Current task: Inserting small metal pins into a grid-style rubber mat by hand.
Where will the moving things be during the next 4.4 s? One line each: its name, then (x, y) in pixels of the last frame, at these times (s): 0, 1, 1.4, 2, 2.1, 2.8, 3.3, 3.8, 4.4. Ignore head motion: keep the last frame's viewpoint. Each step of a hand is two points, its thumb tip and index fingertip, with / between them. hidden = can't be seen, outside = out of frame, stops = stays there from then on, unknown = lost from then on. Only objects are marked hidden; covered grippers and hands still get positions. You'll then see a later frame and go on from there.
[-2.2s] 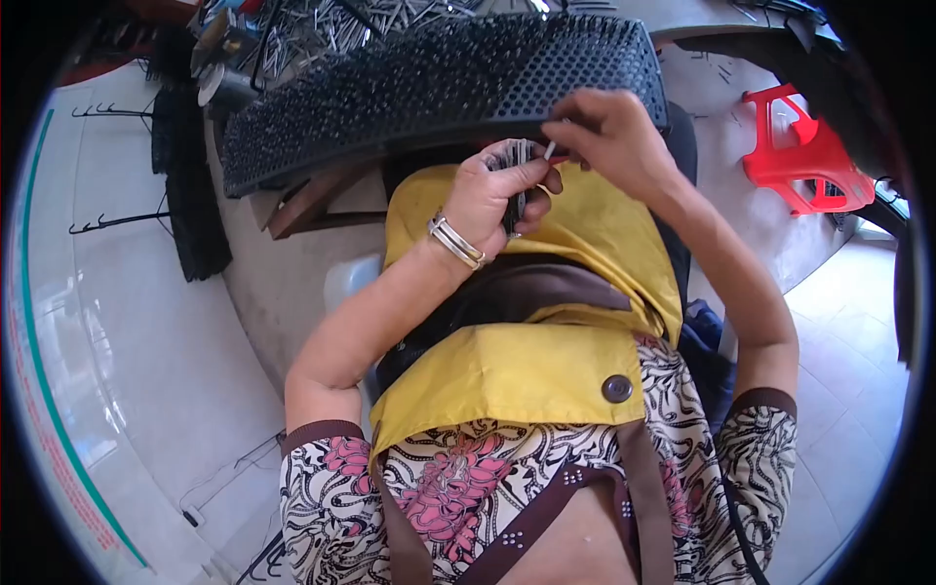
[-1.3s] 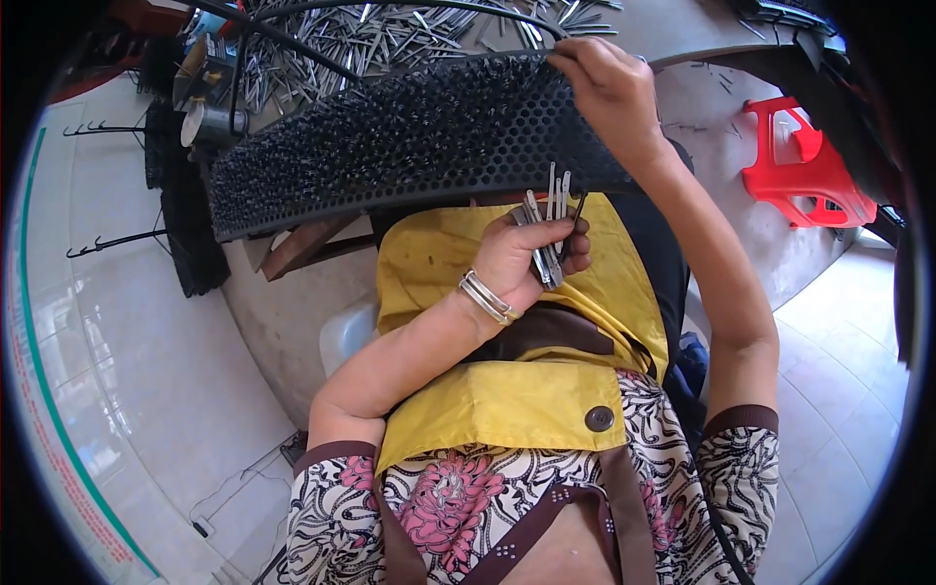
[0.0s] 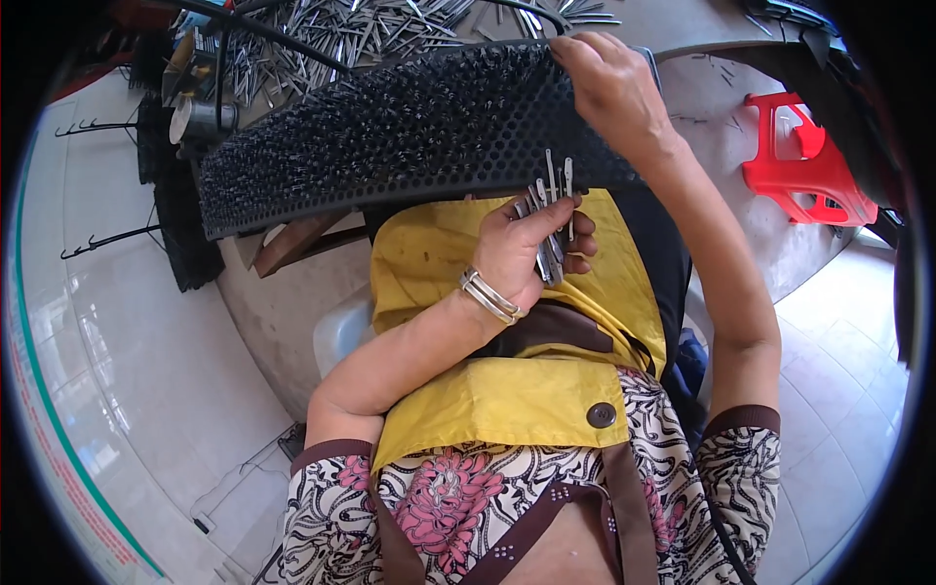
small bunch of metal pins: (548, 227) (540, 224) (546, 227) (547, 235) (551, 233) (543, 235) (546, 235) (551, 222) (536, 242)
single metal pin: hidden (579, 165) (564, 46) hidden hidden hidden hidden hidden hidden
single metal pin: hidden hidden hidden (562, 167) (564, 166) (579, 39) hidden hidden hidden
single metal pin: hidden hidden hidden hidden hidden (560, 170) (563, 172) (584, 139) hidden
left hand: (566, 201)/(573, 202) (561, 193)/(576, 192) (568, 199)/(575, 200) (575, 204)/(581, 205) (576, 203)/(584, 206) (567, 200)/(577, 207) (570, 201)/(580, 208) (576, 189)/(592, 196) (562, 207)/(572, 207)
right hand: (575, 60)/(562, 40) (585, 146)/(583, 133) (577, 49)/(582, 35) (570, 168)/(560, 148) (575, 175)/(565, 153) (588, 34)/(597, 21) (559, 77)/(548, 61) (600, 110)/(598, 100) (576, 52)/(578, 41)

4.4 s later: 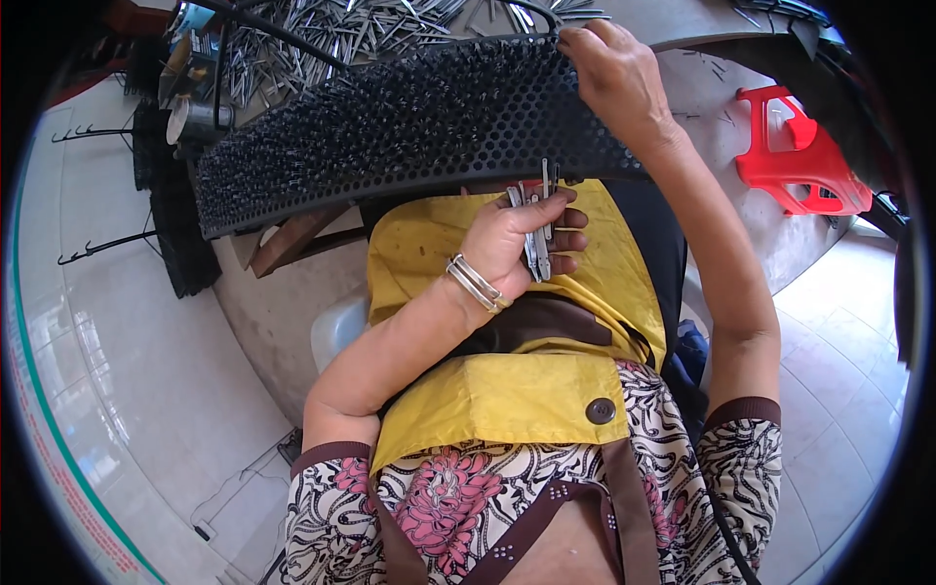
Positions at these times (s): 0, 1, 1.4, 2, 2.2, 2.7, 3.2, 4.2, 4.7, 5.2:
small bunch of metal pins: (534, 231) (548, 207) (532, 242) (516, 277) (516, 284) (517, 291) (509, 298) (524, 297) stops
single metal pin: hidden (574, 174) (624, 62) (598, 57) (599, 50) (595, 54) (599, 51) hidden hidden hidden
left hand: (559, 195)/(569, 196) (586, 182)/(604, 195) (561, 223)/(567, 216) (538, 257)/(550, 244) (536, 279)/(553, 252) (527, 295)/(554, 272) (523, 298)/(551, 269) (537, 312)/(565, 295) (547, 304)/(569, 297) (548, 298)/(572, 292)
right hand: (568, 45)/(569, 34) (599, 164)/(592, 166) (651, 55)/(643, 42) (620, 58)/(609, 46) (619, 47)/(612, 40) (620, 48)/(614, 42) (622, 41)/(619, 38) (596, 46)/(588, 39) (599, 38)/(597, 29) (578, 44)/(581, 36)

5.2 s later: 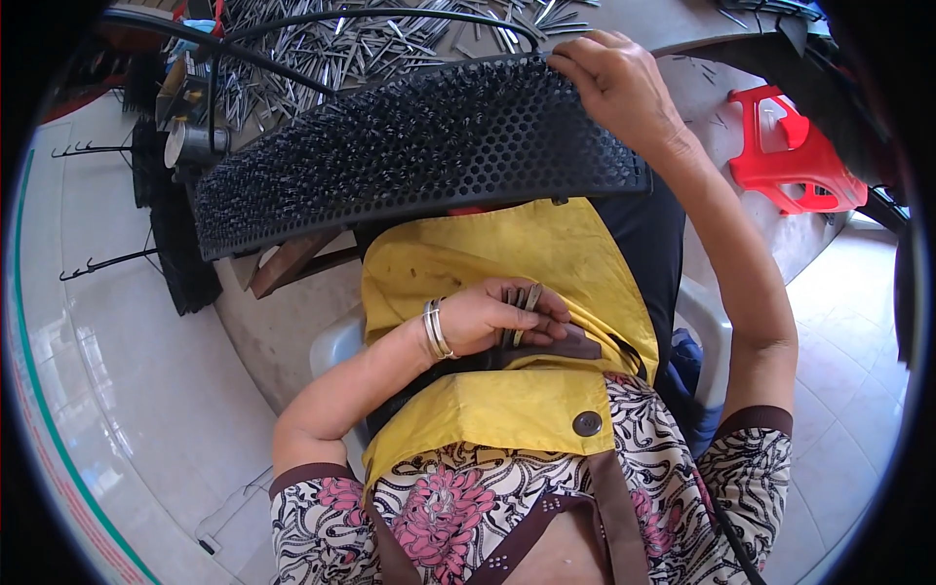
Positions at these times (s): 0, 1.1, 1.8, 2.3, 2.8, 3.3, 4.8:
small bunch of metal pins: (518, 314) (550, 244) (549, 237) (555, 251) (559, 247) (564, 246) (564, 228)
single metal pin: hidden (572, 199) (569, 183) (615, 123) hidden hidden hidden
left hand: (539, 316)/(563, 309) (575, 224)/(600, 214) (569, 206)/(603, 211) (585, 230)/(601, 234) (581, 214)/(601, 218) (589, 204)/(613, 213) (594, 216)/(600, 192)
right hand: (561, 61)/(565, 53) (563, 72)/(562, 64) (572, 112)/(575, 101) (631, 101)/(637, 92) (593, 73)/(593, 65) (592, 182)/(591, 171) (593, 195)/(598, 180)

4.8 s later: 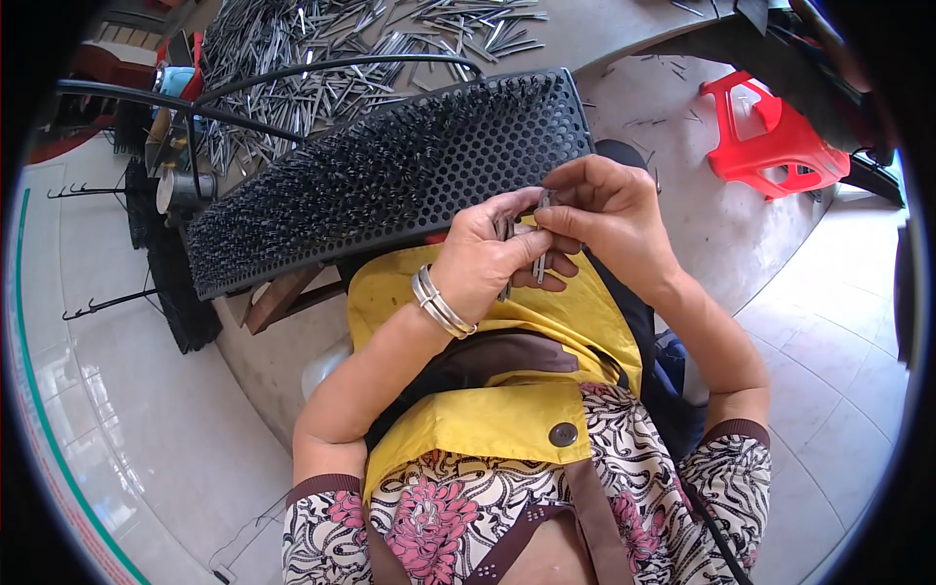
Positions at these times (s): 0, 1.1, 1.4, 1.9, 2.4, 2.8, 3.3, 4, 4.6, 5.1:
small bunch of metal pins: (524, 246) (494, 324) (502, 284) (511, 253) (507, 247) (509, 240) (501, 234) (500, 235) (503, 238) (492, 200)
single metal pin: hidden hidden (520, 248) (567, 147) hidden hidden hidden hidden hidden hidden
left hand: (549, 231)/(557, 206) (506, 336)/(526, 310) (520, 282)/(539, 256) (535, 226)/(562, 206) (493, 168)/(551, 192) (495, 174)/(551, 174) (510, 247)/(540, 173) (509, 246)/(534, 177) (504, 205)/(534, 169) (474, 148)/(524, 154)
right hand: (547, 211)/(552, 195) (568, 71)/(570, 61) (563, 117)/(562, 104) (577, 121)/(579, 111) (557, 68)/(561, 59) (559, 86)/(553, 86) (576, 73)/(577, 66) (543, 92)/(556, 86) (556, 102)/(559, 92) (506, 211)/(510, 185)

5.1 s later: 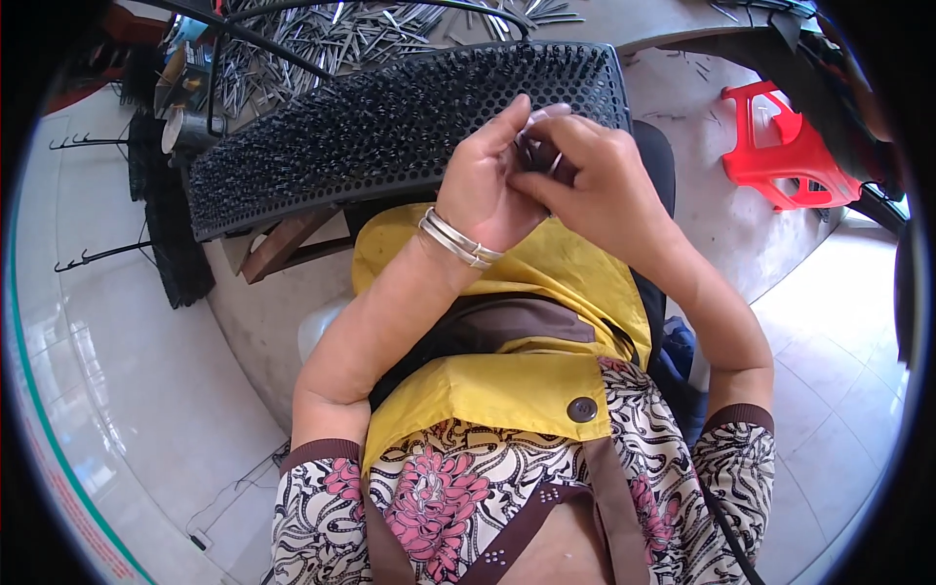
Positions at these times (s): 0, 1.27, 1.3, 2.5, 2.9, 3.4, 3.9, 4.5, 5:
small bunch of metal pins: (529, 152) (538, 161) (540, 163) (536, 163) (556, 180) (554, 177) (552, 163) (547, 161) (578, 185)
single metal pin: hidden hidden hidden (611, 164) (611, 58) hidden hidden hidden hidden
left hand: (517, 98)/(567, 111) (532, 164)/(549, 174) (531, 162)/(548, 171) (529, 182)/(537, 176) (552, 199)/(562, 197) (551, 192)/(565, 192) (555, 190)/(572, 196) (549, 188)/(563, 193) (573, 203)/(591, 209)
right hand: (542, 165)/(550, 139) (600, 160)/(599, 123) (590, 178)/(586, 140) (626, 149)/(629, 126) (629, 53)/(634, 40) (602, 108)/(603, 89) (639, 98)/(639, 84) (620, 72)/(618, 59) (585, 156)/(580, 141)

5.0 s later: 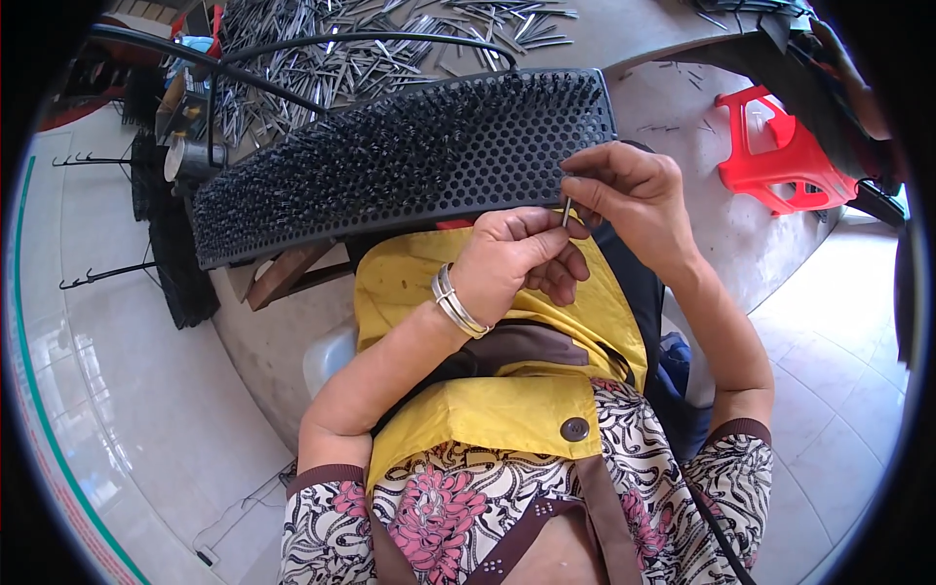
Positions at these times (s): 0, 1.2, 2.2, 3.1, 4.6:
large handful of metal pins: hidden hidden hidden outside (507, 307)
left hand: (561, 230)/(579, 234) (526, 175)/(540, 166) outside outside (542, 292)/(551, 282)
right hand: (572, 183)/(566, 168) (558, 151)/(554, 116) (677, 222)/(682, 198) (654, 243)/(658, 224) (495, 209)/(482, 222)

